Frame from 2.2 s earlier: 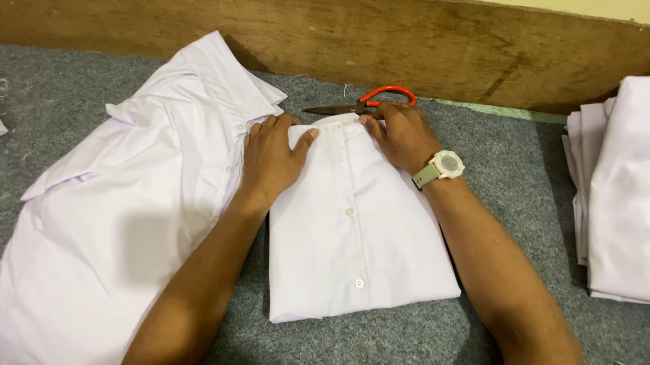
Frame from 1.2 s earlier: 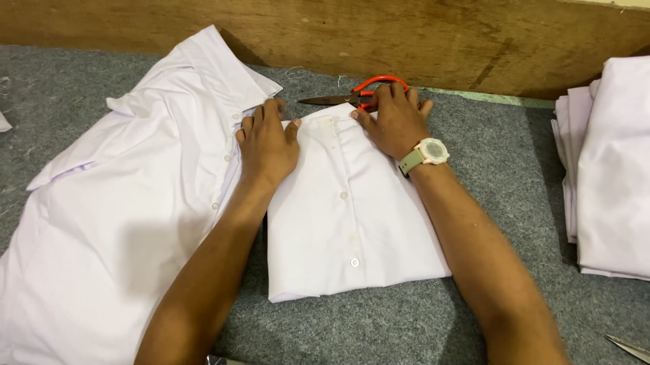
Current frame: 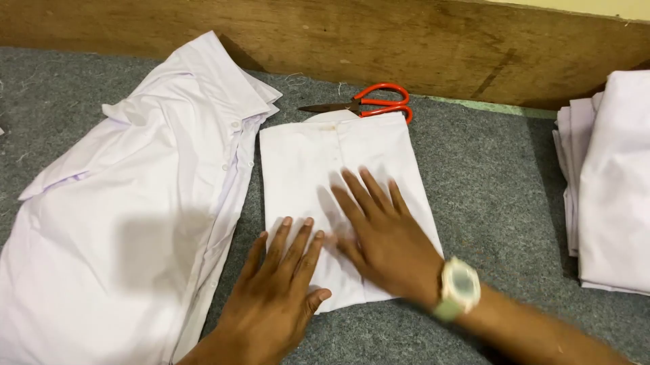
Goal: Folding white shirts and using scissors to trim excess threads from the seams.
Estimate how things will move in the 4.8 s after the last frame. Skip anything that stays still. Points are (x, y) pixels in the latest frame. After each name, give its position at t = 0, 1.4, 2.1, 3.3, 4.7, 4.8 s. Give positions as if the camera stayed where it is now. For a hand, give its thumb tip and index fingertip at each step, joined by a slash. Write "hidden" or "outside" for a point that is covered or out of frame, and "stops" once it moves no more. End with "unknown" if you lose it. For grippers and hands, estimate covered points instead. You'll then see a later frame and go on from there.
folded white shirt with badge: (340, 203) (340, 203) (340, 203) (346, 216) (305, 240) (292, 237)
left hand: (328, 293)/(321, 239) (352, 182)/(336, 138) (338, 173)/(318, 135) (248, 129)/(259, 115) (244, 124)/(254, 110) (254, 92)/(272, 84)
right hand: (328, 240)/(331, 188) (349, 168)/(350, 135) (354, 166)/(356, 135) (296, 285)/(285, 262) outside/(300, 346) outside/(340, 332)

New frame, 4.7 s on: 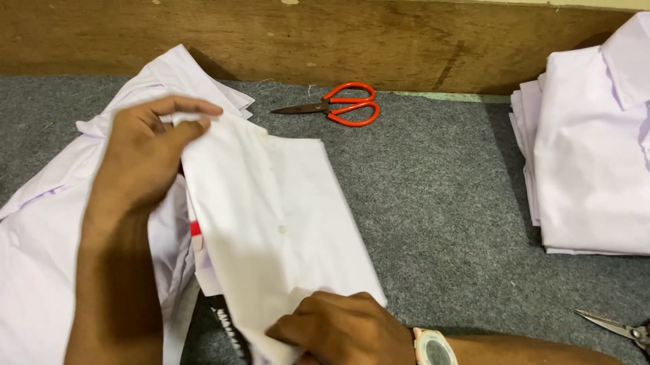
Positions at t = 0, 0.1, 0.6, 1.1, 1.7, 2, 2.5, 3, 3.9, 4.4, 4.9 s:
folded white shirt with badge: (279, 228) (265, 224) (394, 235) (387, 227) (374, 262) (372, 256) (373, 231) stops
unbuttoned white short-sleeved shirt: (61, 223) (61, 223) (61, 223) (61, 223) (61, 223) (61, 223) (61, 223) (74, 213) (71, 196) (67, 206) (60, 215)
pile of unfolded white shirts: (61, 233) (61, 233) (61, 233) (61, 233) (61, 233) (61, 233) (61, 233) (61, 233) (177, 167) (170, 179) (171, 185)
left hand: (213, 125)/(222, 111) (218, 92)/(234, 83) (456, 125)/(433, 118) (321, 240)/(289, 182) (293, 200)/(292, 169) (315, 170)/(319, 163) (252, 108)/(243, 83) (158, 88)/(157, 77) (159, 86)/(170, 71) (126, 88)/(128, 89) (116, 87)/(117, 88)
right hand: (294, 354)/(280, 327) outside/(319, 311) (469, 297)/(463, 274) (477, 265)/(479, 241) (448, 215)/(449, 197) (422, 174)/(421, 165) (428, 162)/(429, 157) (424, 165)/(424, 155) (426, 169)/(427, 156) stops

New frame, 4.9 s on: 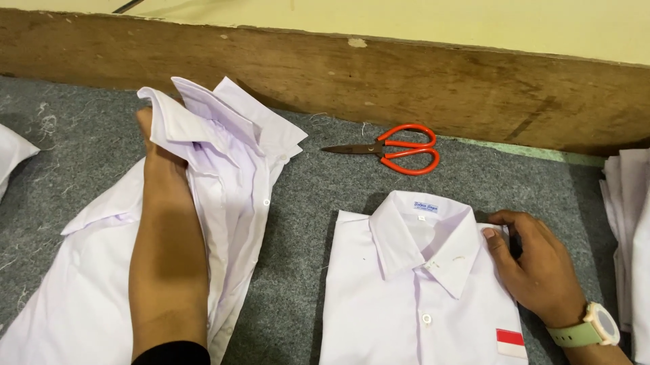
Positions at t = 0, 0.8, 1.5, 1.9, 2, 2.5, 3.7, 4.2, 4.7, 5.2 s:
unbuttoned white short-sleeved shirt: (117, 238) (117, 235) (170, 215) stops
pile of unfolded white shirts: (218, 218) (217, 220) (177, 222) stops
left hand: (181, 110)/(181, 110) (181, 116)/(180, 116) (323, 135)/(342, 121) (359, 220)/(353, 220) (361, 226)/(353, 225) (347, 232)/(350, 214) (320, 289)/(313, 305) (351, 220)/(351, 200) (379, 265)/(379, 251) outside
right hand: (492, 237)/(493, 220) (491, 237)/(492, 222) (493, 230)/(497, 230) (496, 225)/(501, 226) (496, 224)/(501, 226) (496, 224)/(502, 225) (497, 228)/(500, 227) (506, 242)/(513, 229) (503, 244)/(510, 228) (499, 243)/(510, 226)

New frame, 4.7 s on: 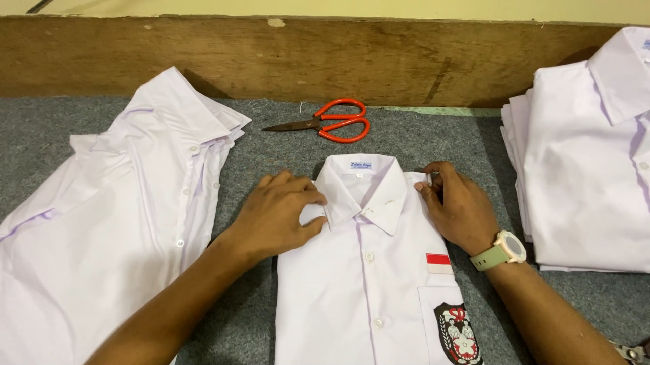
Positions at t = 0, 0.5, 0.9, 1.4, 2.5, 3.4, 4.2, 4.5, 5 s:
folded white shirt with badge: (368, 264) (368, 264) (368, 264) (368, 264) (393, 255) outside (577, 158) stops
left hand: (320, 220)/(319, 209) (297, 315)/(304, 316) (329, 330)/(344, 271) outside/(365, 352) (342, 258)/(345, 208) (602, 106)/(628, 51) (560, 183)/(578, 126) (409, 209)/(409, 171) (360, 196)/(359, 160)
right hand: (424, 188)/(428, 173) (421, 187)/(429, 172) (422, 188)/(430, 173) (422, 187)/(428, 172) (467, 257)/(470, 220) outside outside (431, 209)/(435, 175) (403, 224)/(400, 189)

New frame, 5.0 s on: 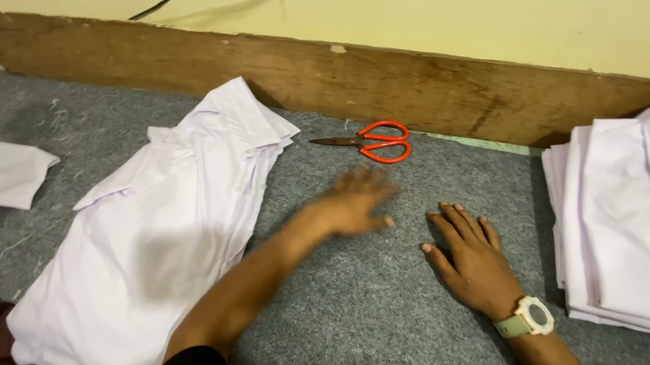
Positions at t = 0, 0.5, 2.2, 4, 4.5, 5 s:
unbuttoned white short-sleeved shirt: (162, 223) (137, 223) (403, 355) (357, 341) (378, 315) (399, 288)
left hand: (391, 215)/(396, 181) (223, 97)/(217, 90) (313, 194)/(312, 164) unknown
right hand: (428, 249)/(431, 216) (427, 249)/(431, 218) (586, 361)/(591, 327) outside unknown

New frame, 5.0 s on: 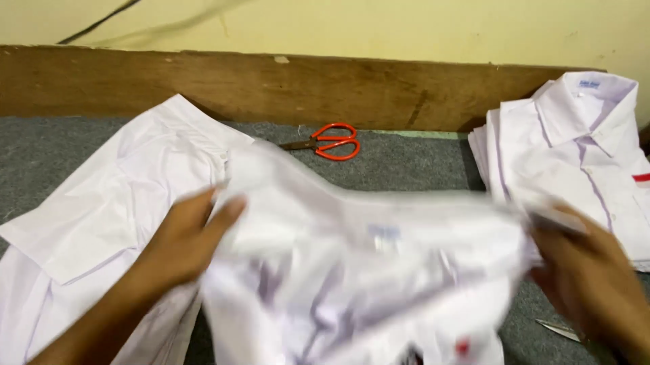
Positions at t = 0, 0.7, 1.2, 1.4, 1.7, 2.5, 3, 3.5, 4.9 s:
unbuttoned white short-sleeved shirt: (366, 274) (350, 236) (357, 270) (357, 271) (358, 272) (365, 255) (363, 261) (362, 268) (362, 268)
pile of unfolded white shirts: (117, 213) (117, 213) (117, 213) (117, 213) (117, 213) (117, 213) (117, 213) (117, 213) (132, 221)
scissors with bright red handles: (319, 143) (319, 143) (319, 143) (319, 143) (319, 143) (319, 143) (319, 143) (319, 143) (334, 151)
left hand: (241, 206)/(249, 204) (321, 321)/(345, 317) (142, 317)/(163, 296) unknown
right hand: (528, 233)/(518, 224) (365, 346)/(341, 296) (559, 288)/(541, 284) unknown

